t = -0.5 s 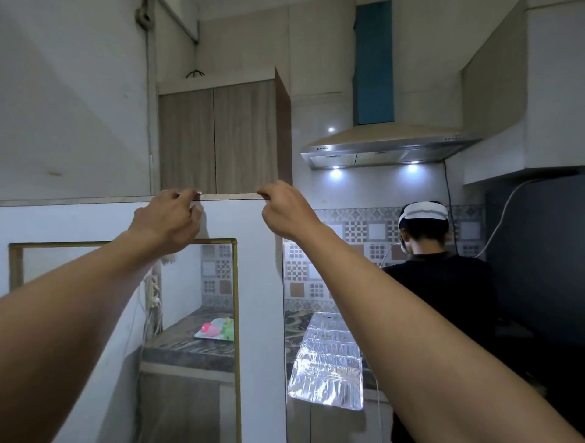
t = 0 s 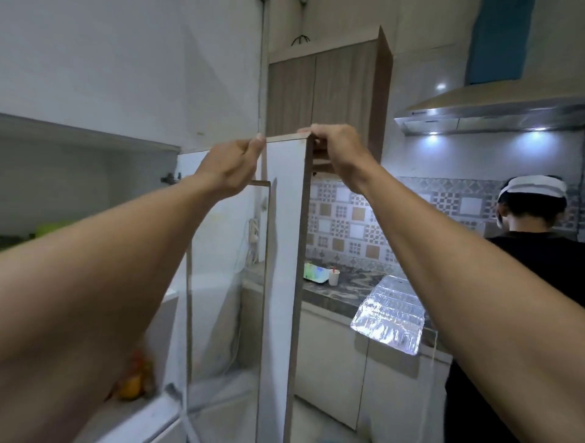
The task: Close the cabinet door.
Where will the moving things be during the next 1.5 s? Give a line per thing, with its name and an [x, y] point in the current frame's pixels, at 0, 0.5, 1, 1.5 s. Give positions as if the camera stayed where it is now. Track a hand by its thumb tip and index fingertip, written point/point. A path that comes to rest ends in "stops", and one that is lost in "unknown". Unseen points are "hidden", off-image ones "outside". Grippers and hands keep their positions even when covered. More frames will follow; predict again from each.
wood-framed glass cabinet door: [239, 306] [91, 339] [43, 284] [59, 251]
left hand: [262, 131]/[257, 154] [30, 65]/[34, 114] outside outside
right hand: [311, 132]/[296, 148] [81, 139]/[91, 117] outside [15, 188]/[24, 146]

